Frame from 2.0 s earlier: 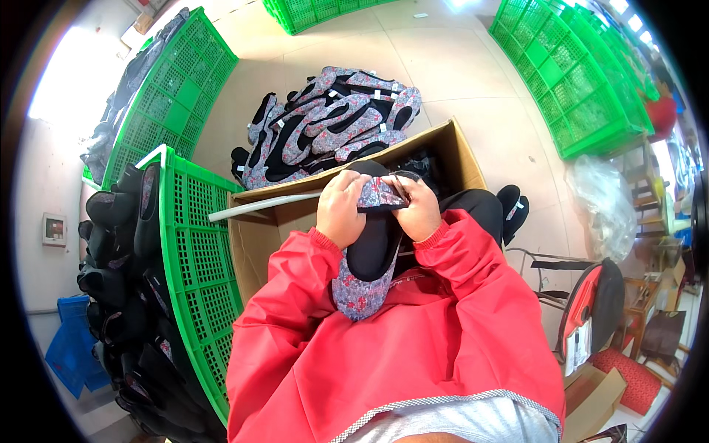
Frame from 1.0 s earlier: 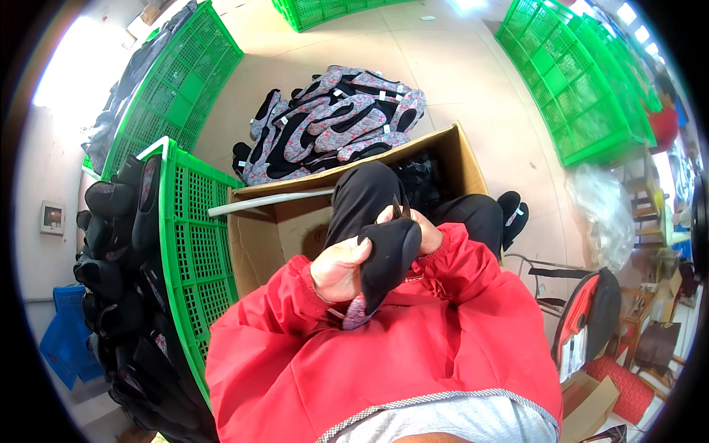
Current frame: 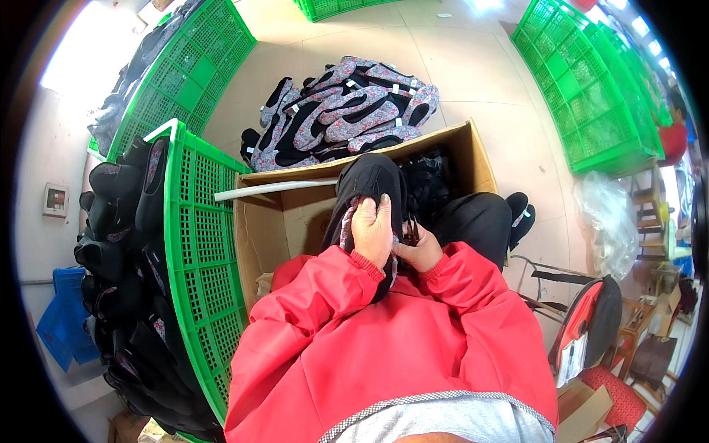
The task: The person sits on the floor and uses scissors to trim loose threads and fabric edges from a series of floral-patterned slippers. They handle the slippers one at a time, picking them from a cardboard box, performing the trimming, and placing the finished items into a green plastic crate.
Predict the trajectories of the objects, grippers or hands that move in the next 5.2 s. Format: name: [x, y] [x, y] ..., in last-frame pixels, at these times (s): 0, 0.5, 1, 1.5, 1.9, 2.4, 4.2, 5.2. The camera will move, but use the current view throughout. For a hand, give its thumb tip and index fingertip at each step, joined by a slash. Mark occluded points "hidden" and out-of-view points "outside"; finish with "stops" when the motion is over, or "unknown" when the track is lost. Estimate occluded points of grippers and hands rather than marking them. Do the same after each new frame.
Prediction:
black slipper with floral lining: [371, 235] [375, 244] [372, 233] [372, 233] [373, 234] [372, 235] [367, 261] [390, 250]
scissors: [412, 233] [400, 237] [398, 234] [401, 233] [409, 189] [396, 186] [386, 222] [398, 239]
left hand: [386, 198]/[389, 196] [365, 208]/[359, 196] [373, 189]/[387, 183] [380, 184]/[382, 182] [383, 165]/[381, 164] [386, 165]/[384, 161] [356, 260]/[350, 239] [363, 230]/[359, 230]
right hand: [386, 243]/[398, 238] [392, 240]/[392, 237] [390, 238]/[397, 239] [391, 238]/[395, 231] [409, 193]/[417, 181] [392, 194]/[401, 183] [372, 229]/[363, 222] [407, 236]/[402, 227]

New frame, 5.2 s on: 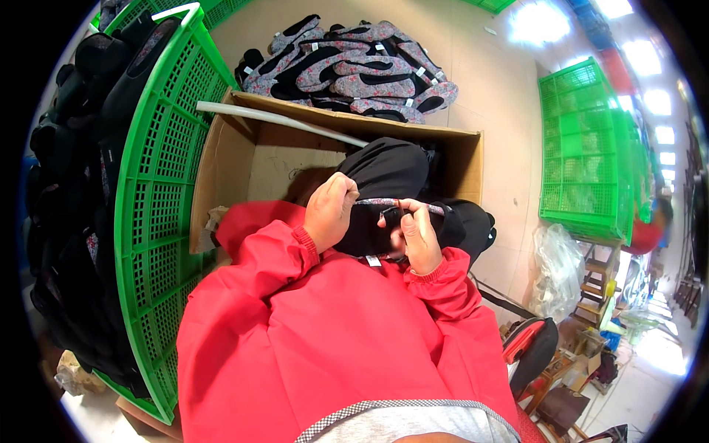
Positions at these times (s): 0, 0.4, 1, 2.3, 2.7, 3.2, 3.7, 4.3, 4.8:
black slipper with floral lining: [379, 225] [370, 226] [371, 228] [375, 223] [375, 225] [390, 199] [374, 186] [366, 178] [370, 174]
scissors: [392, 217] [382, 209] [380, 207] [390, 235] [394, 220] [471, 223] [460, 228] [456, 223] [427, 221]
left hand: [356, 194]/[352, 192] [359, 192]/[354, 191] [363, 193]/[359, 192] [292, 163]/[302, 151] [339, 226]/[369, 210] [362, 191]/[364, 174] [315, 160]/[325, 161] [303, 157]/[313, 157] [306, 162]/[317, 162]
right hand: [406, 217]/[397, 206] [381, 217]/[389, 207] [379, 214]/[386, 208] [391, 241]/[386, 228] [403, 218]/[399, 207] [479, 236]/[477, 210] [465, 239]/[464, 214] [463, 235]/[460, 211] [422, 219]/[428, 207]

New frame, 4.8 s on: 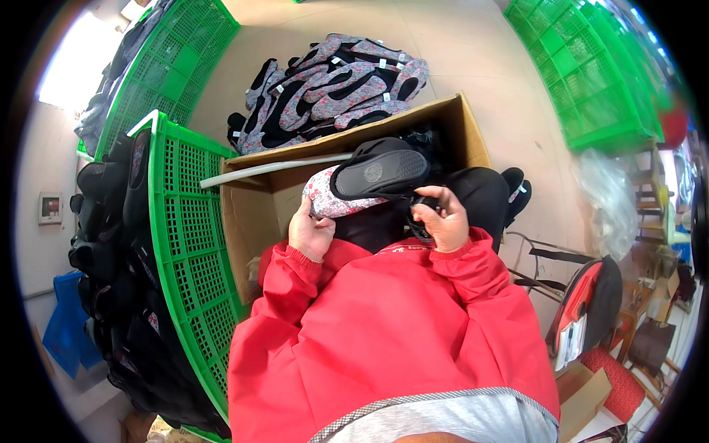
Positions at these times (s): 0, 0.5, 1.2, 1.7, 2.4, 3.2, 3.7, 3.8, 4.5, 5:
black slipper with floral lining: [366, 183] [367, 183] [387, 226] [368, 185] [434, 190] [399, 195] [397, 190] [396, 184] [391, 182] [388, 177]
scissors: [424, 207] [412, 218] [415, 200] [457, 191] [464, 202] [414, 207] [424, 167] [421, 157] [417, 147] [421, 157]
left hand: [305, 196]/[314, 192] [302, 193]/[311, 190] [393, 194]/[404, 164] [361, 212]/[361, 200] [418, 175]/[430, 184] [377, 190]/[372, 197] [377, 188]/[376, 189] [378, 189]/[375, 186] [398, 204]/[387, 192] [393, 196]/[376, 185]
right hand: [417, 208]/[421, 193] [409, 201]/[411, 200] [397, 208]/[393, 191] [430, 195]/[432, 184] [444, 230]/[452, 212] [397, 218]/[403, 212] [400, 173]/[406, 175] [396, 163]/[401, 165] [390, 153]/[396, 153] [397, 153]/[402, 159]

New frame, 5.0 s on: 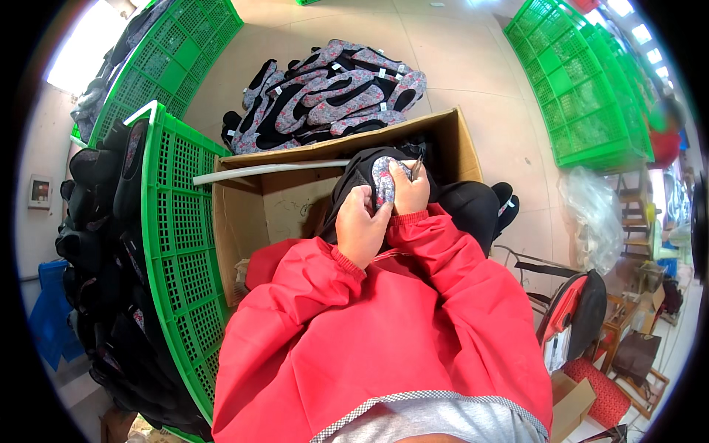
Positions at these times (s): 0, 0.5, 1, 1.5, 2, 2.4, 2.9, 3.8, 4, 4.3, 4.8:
black slipper with floral lining: [383, 186] [383, 192] [384, 191] [371, 186] [373, 184] [388, 193] [379, 191] [375, 170] [370, 179] [365, 181] [347, 209]
scissors: [417, 168] [419, 175] [419, 182] [404, 190] [406, 189] [438, 171] [403, 188] [384, 189] [386, 193] [405, 194] [404, 214]
left hand: [388, 205]/[372, 193] [378, 206]/[373, 198] [382, 215]/[373, 198] [345, 188]/[347, 173] [375, 201]/[371, 179] [379, 211]/[375, 189] [369, 194]/[366, 173] [344, 152]/[340, 148] [344, 161]/[342, 158] [332, 173]/[335, 158] [293, 168]/[310, 142]
right hand: [393, 163]/[398, 169] [398, 167]/[399, 172] [402, 173]/[402, 177] [379, 191]/[385, 187] [380, 193]/[387, 186] [427, 178]/[430, 165] [399, 195]/[402, 188] [381, 197]/[380, 187] [386, 201]/[388, 194] [389, 203]/[398, 202] [386, 229]/[383, 218]

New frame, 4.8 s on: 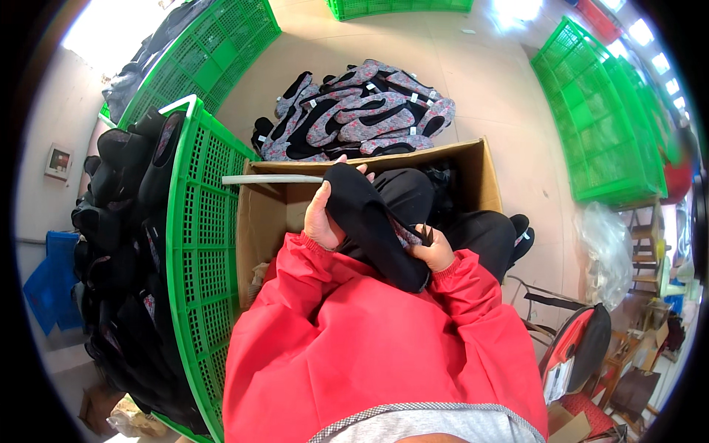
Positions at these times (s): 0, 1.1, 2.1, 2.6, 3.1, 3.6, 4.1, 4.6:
black slipper with floral lining: [374, 226] [363, 236] [361, 211] [382, 210] [390, 206] [411, 205] [403, 223] [70, 225]
scissors: [427, 236] [417, 250] [425, 262] [424, 265] [427, 260] [441, 252] [450, 248] [448, 231]
left hand: [329, 180]/[346, 158] [321, 182]/[329, 181] [293, 189]/[299, 166] [306, 184]/[315, 177] [351, 188]/[336, 158] [367, 192]/[370, 175] [358, 219]/[359, 200] [113, 237]/[99, 230]
right hand: [408, 249]/[406, 238] [402, 252]/[402, 250] [440, 213]/[427, 218] [451, 211]/[433, 220] [449, 212]/[427, 222] [452, 215]/[437, 223] [462, 208]/[449, 210] [449, 210]/[444, 216]

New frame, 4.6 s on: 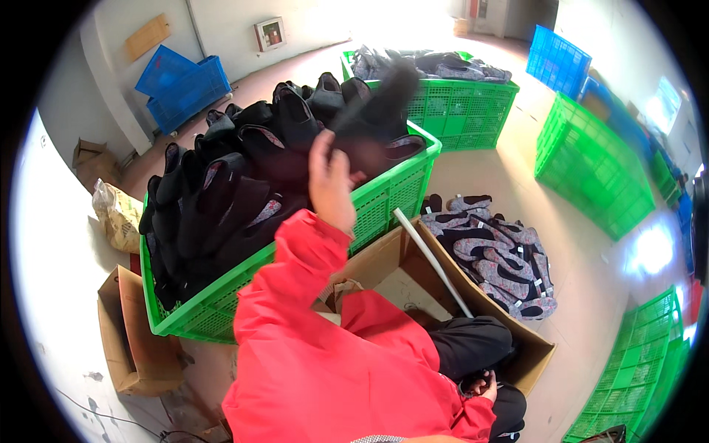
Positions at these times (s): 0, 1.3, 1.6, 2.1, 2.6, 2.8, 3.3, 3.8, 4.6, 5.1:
black slipper with floral lining: [373, 120] [204, 149] [239, 141] hidden hidden hidden hidden hidden hidden hidden
scissors: [480, 384] [473, 387] [469, 385] stops
left hand: [342, 156]/[332, 136] [259, 128]/[254, 120] [357, 143]/[357, 138] [487, 424]/[513, 425] [515, 439]/outside outside outside outside [561, 352]/[571, 342] [539, 383]/[551, 376]
right hand: [494, 372]/[488, 373] [493, 377]/[488, 374] [484, 377]/[482, 372] [479, 376]/[479, 370] [480, 377]/[480, 371] [481, 374]/[480, 367] [482, 374]/[481, 368] [479, 373]/[479, 367] stops

